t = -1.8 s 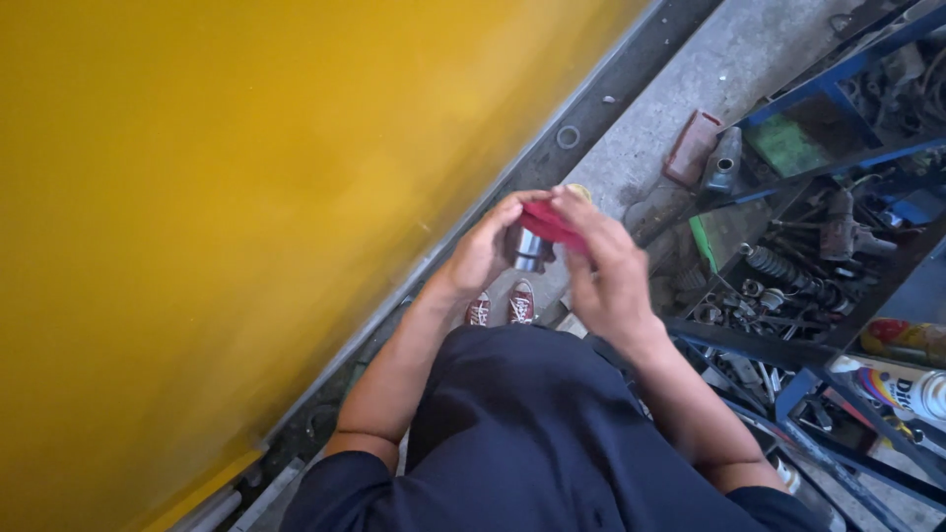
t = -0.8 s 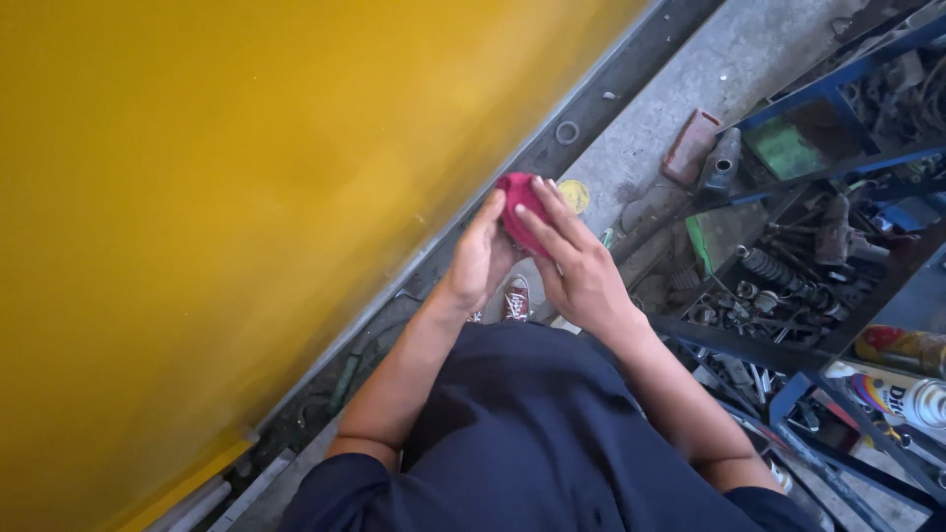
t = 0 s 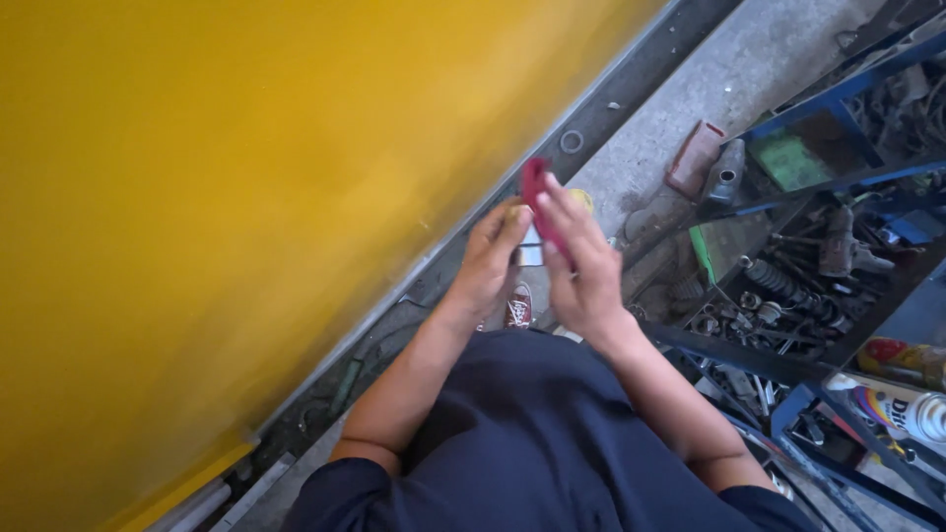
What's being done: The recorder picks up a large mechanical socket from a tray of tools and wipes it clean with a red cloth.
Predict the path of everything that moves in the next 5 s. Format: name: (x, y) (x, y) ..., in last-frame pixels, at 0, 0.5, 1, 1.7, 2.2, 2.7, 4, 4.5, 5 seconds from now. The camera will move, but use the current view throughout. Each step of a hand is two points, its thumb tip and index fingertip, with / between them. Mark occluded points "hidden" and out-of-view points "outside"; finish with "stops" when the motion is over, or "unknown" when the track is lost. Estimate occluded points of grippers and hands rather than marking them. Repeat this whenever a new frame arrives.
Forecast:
large chrome socket: (531, 245) (526, 240) (521, 235) (490, 258) (486, 255) (489, 247) (513, 223) (516, 208) (503, 223)
red cloth: (541, 199) (517, 214) (529, 208) (503, 218) (499, 224) (504, 208) (525, 208) (545, 199) (504, 198)
left hand: (524, 213)/(542, 200) (492, 211)/(528, 193) (508, 210)/(515, 172) (456, 201)/(497, 183) (444, 203)/(488, 187) (447, 202)/(490, 189) (504, 197)/(514, 187) (529, 244)/(506, 177) (530, 241)/(507, 186)
right hand: (551, 240)/(544, 195) (518, 260)/(503, 220) (542, 249)/(528, 212) (511, 265)/(492, 229) (514, 267)/(497, 239) (524, 258)/(505, 227) (542, 229)/(528, 183) (568, 200)/(538, 176) (526, 228)/(512, 186)

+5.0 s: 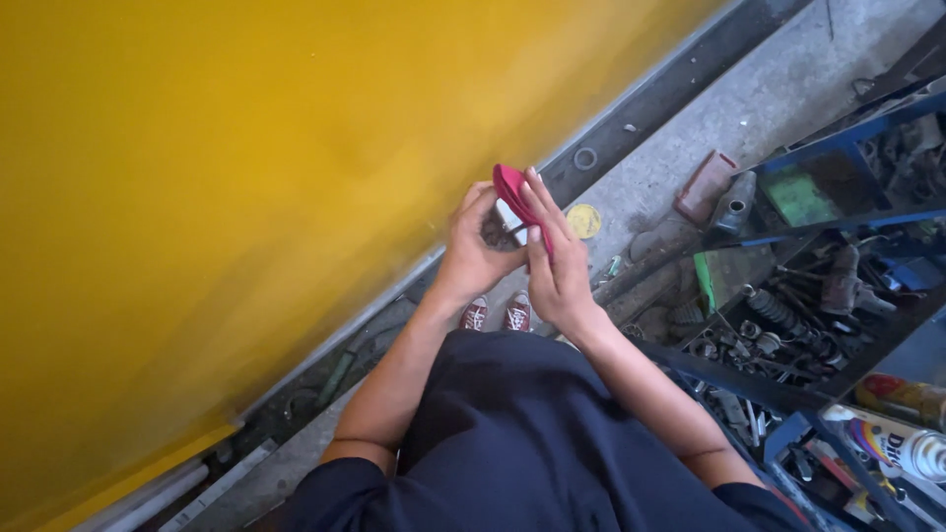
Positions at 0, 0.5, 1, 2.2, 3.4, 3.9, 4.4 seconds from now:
large chrome socket: (513, 220) (529, 219) (547, 218) (530, 229) hidden (541, 232) hidden
red cloth: (516, 195) (512, 212) (560, 223) (547, 214) (527, 238) (578, 228) (521, 238)
left hand: (538, 241)/(520, 183) (530, 247)/(507, 186) (555, 253)/(539, 185) (553, 247)/(519, 188) (548, 251)/(523, 194) (564, 268)/(539, 201) (553, 262)/(547, 215)
right hand: (536, 227)/(526, 184) (533, 247)/(521, 202) (584, 201)/(553, 183) (560, 232)/(555, 190) (540, 269)/(528, 222) (591, 221)/(566, 202) (536, 277)/(515, 232)

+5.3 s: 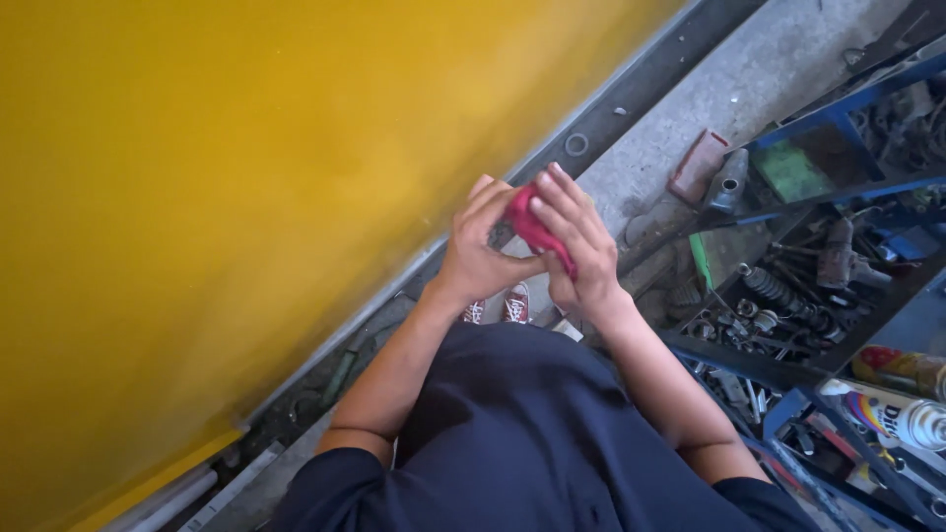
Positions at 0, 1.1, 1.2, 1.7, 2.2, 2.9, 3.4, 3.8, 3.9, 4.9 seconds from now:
large chrome socket: hidden (519, 218) (522, 212) (537, 201) (516, 191) (502, 228) (500, 198) (499, 172) (499, 161) hidden
red cloth: (534, 223) (533, 213) (545, 206) (560, 217) (553, 214) (514, 202) (515, 185) (515, 179) (518, 200) (499, 183)
left hand: (554, 250)/(537, 191) (545, 242)/(524, 181) (545, 239)/(523, 177) (536, 238)/(523, 177) (535, 229)/(498, 167) (517, 244)/(486, 172) (480, 216)/(513, 152) (450, 176)/(512, 147) (446, 166)/(524, 139) (450, 160)/(530, 129)
right hand: (541, 238)/(535, 198) (547, 239)/(545, 195) (556, 234)/(552, 189) (578, 197)/(554, 176) (562, 233)/(561, 191) (539, 220)/(530, 168) (519, 218)/(516, 166) (535, 229)/(500, 173) (524, 251)/(486, 212) (520, 220)/(485, 177)

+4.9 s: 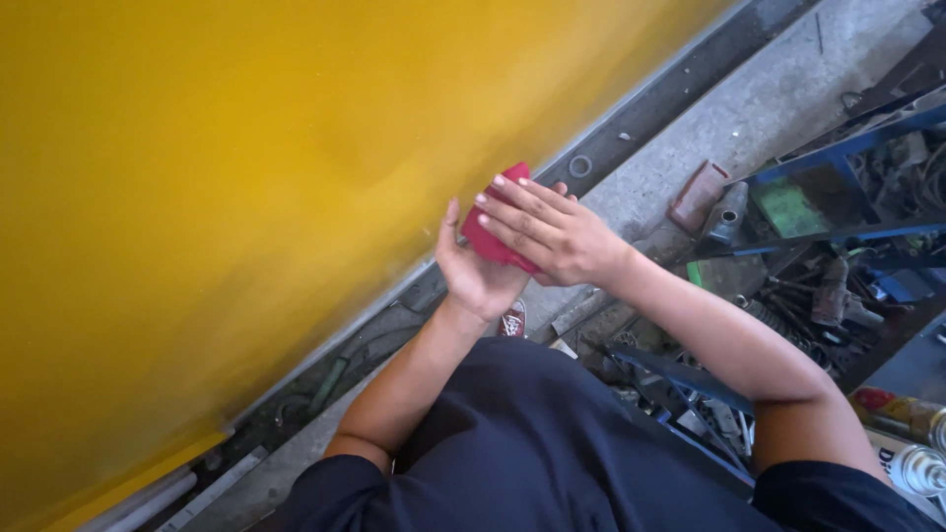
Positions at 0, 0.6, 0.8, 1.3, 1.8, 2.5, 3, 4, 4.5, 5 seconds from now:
large chrome socket: hidden (478, 225) (477, 228) (486, 228) (488, 229) (496, 229) (478, 226) (495, 218) (503, 215) (504, 209)
red cloth: (497, 220) (506, 231) (560, 220) (572, 204) (594, 235) (539, 196) (505, 213) (516, 222) (513, 239) (503, 233)
left hand: (450, 200)/(524, 171) (450, 199)/(493, 197) (454, 203)/(488, 203) (461, 204)/(491, 202) (467, 204)/(496, 205) (476, 205)/(518, 188) (460, 194)/(535, 178) (483, 205)/(523, 193) (471, 196)/(528, 202) (476, 204)/(535, 191)
right hand: (517, 255)/(483, 215) (536, 257)/(506, 239) (592, 213)/(587, 191) (589, 198)/(582, 169) (611, 226)/(613, 226) (525, 245)/(509, 203) (530, 268)/(492, 238) (531, 270)/(508, 250) (523, 282)/(503, 265) (517, 287)/(499, 259)

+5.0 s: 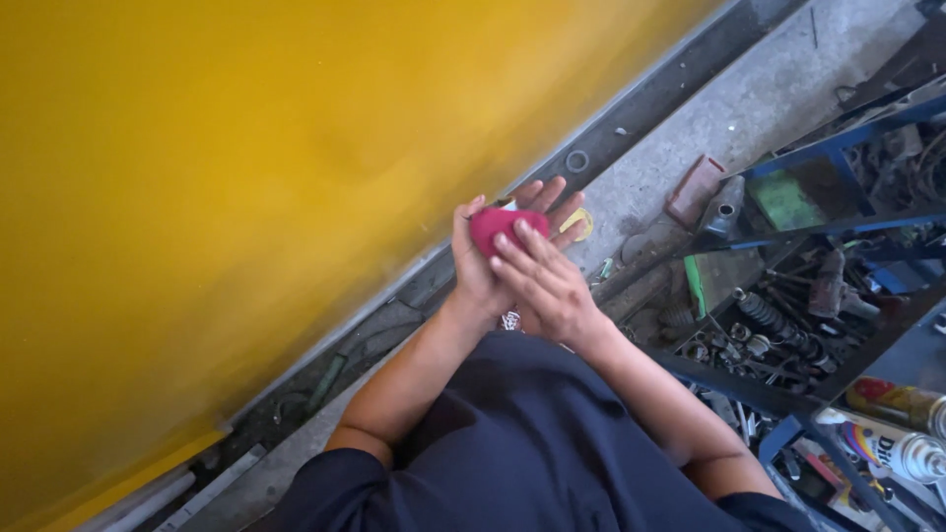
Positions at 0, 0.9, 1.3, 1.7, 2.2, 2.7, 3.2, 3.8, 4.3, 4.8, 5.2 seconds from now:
large chrome socket: (506, 205) (499, 233) (495, 246) (515, 234) (492, 240) (494, 224) (511, 213) (512, 257) (503, 251) (498, 244) (492, 245)
red cloth: (504, 231) (501, 226) (524, 237) (529, 198) (513, 226) (513, 234) (510, 237) (500, 217) (495, 214) (495, 206) (486, 211)
left hand: (476, 199)/(538, 187) (472, 224)/(547, 199) (479, 220)/(556, 190) (483, 207)/(522, 190) (458, 191)/(513, 201) (485, 198)/(531, 214) (489, 203)/(536, 220) (483, 209)/(518, 207) (476, 212)/(514, 206) (470, 206)/(508, 198) (468, 211)/(501, 204)
right hand: (518, 286)/(499, 257) (519, 271)/(502, 251) (498, 281)/(528, 229) (520, 263)/(533, 221) (540, 274)/(519, 248) (539, 286)/(513, 254) (534, 288)/(508, 258) (531, 263)/(505, 233) (526, 250)/(507, 228) (529, 245)/(507, 220) (520, 249)/(500, 224)

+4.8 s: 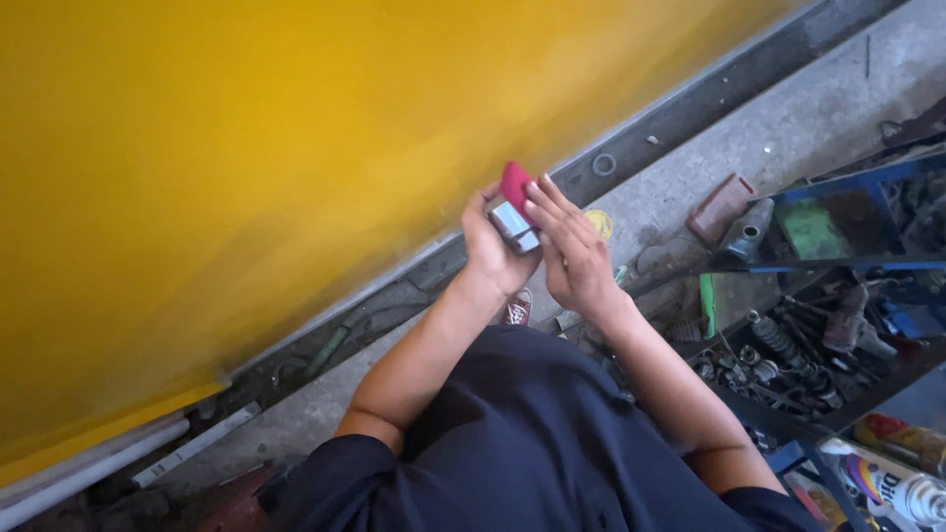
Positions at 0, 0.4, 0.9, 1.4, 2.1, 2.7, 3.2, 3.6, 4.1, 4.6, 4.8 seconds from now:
large chrome socket: (513, 226) (507, 226) (510, 224) (509, 221) (521, 242) (517, 229) (513, 228) (508, 225) (500, 204) (503, 206) (515, 232)
red cloth: (517, 186) (507, 191) (519, 194) (524, 196) (513, 201) (518, 192) (514, 194) (516, 195) (519, 206) (528, 209) (527, 197)
right hand: (546, 231)/(527, 203) (536, 234)/(519, 206) (542, 235)/(522, 211) (549, 244)/(531, 216) (539, 242)/(520, 215) (546, 236)/(527, 210) (544, 237)/(524, 212) (542, 240)/(523, 214) (541, 250)/(525, 226) (544, 247)/(533, 228) (548, 239)/(534, 213)

